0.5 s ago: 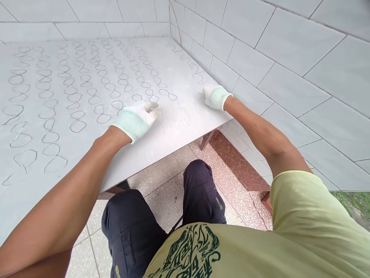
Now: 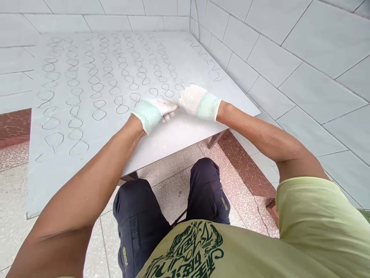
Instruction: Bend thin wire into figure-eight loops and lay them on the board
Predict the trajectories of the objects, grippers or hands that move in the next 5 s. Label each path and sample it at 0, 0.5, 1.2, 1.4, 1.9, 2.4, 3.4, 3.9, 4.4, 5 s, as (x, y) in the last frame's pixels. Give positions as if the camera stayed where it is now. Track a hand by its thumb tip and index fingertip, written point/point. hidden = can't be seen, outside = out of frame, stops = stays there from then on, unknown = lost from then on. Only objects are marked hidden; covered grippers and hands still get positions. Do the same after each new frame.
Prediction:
thin dark wire piece: (177, 102) (161, 89) (152, 69) (137, 57) (142, 75) (152, 85) (164, 93) (165, 97) (164, 98) (167, 103)

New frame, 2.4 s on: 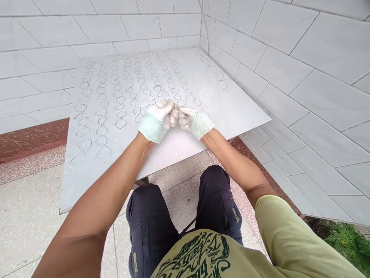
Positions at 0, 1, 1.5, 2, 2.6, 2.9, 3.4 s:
thin dark wire piece: (168, 97) (178, 104) (178, 106) (178, 108) (179, 112) (180, 114) (181, 111)
left hand: (179, 94)/(176, 113) (180, 108)/(174, 117) (180, 115)/(176, 120) (180, 113)/(177, 121) (190, 126)/(177, 132) stops
right hand: (174, 102)/(178, 111) (183, 112)/(184, 116) unknown

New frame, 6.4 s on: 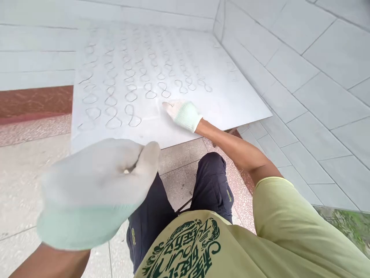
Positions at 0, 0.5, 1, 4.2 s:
thin dark wire piece: (232, 75) (235, 72) (230, 90) (212, 94)
right hand: (166, 101)/(170, 112) (236, 81)/(232, 80) (230, 102)/(225, 102) (211, 100)/(203, 101)

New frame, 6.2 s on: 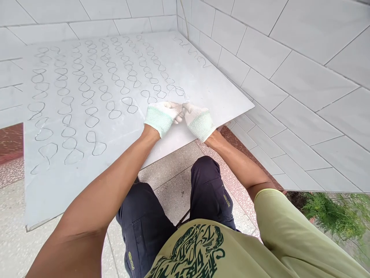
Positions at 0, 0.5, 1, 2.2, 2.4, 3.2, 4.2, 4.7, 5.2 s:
thin dark wire piece: (183, 104) (184, 104) (185, 105) (187, 109) (187, 109) (187, 111) (179, 108) (127, 131) (117, 134)
left hand: (185, 108)/(183, 113) (180, 105)/(178, 112) (191, 116)/(177, 119) unknown

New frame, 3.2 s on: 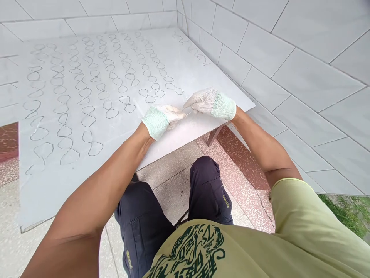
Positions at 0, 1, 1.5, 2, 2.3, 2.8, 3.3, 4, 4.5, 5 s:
thin dark wire piece: (185, 110) (177, 107) (125, 130) (114, 134) stops
thin dark wire piece: (201, 58) (201, 58) (201, 58) (201, 58) (201, 58) (201, 65) (207, 108) (206, 114) (183, 106) (186, 105)
right hand: (192, 107)/(185, 109) (177, 100)/(183, 107) (129, 116)/(129, 123) (130, 101)/(135, 111) (206, 77)/(203, 86) (199, 76)/(201, 76) (211, 126)/(211, 122) (220, 121)/(216, 130) (187, 123)/(185, 127) (192, 115)/(188, 120)

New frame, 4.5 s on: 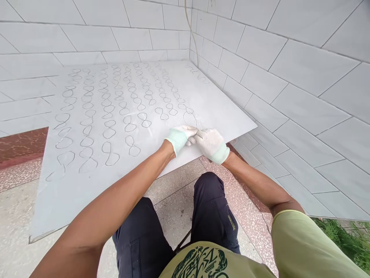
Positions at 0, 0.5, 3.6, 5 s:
left hand: (199, 131)/(198, 134) (194, 126)/(194, 127) (197, 127)/(197, 131) (202, 134)/(194, 137)
right hand: (196, 138)/(194, 142) (202, 132)/(198, 136) (191, 127)/(191, 133) (196, 120)/(191, 119)

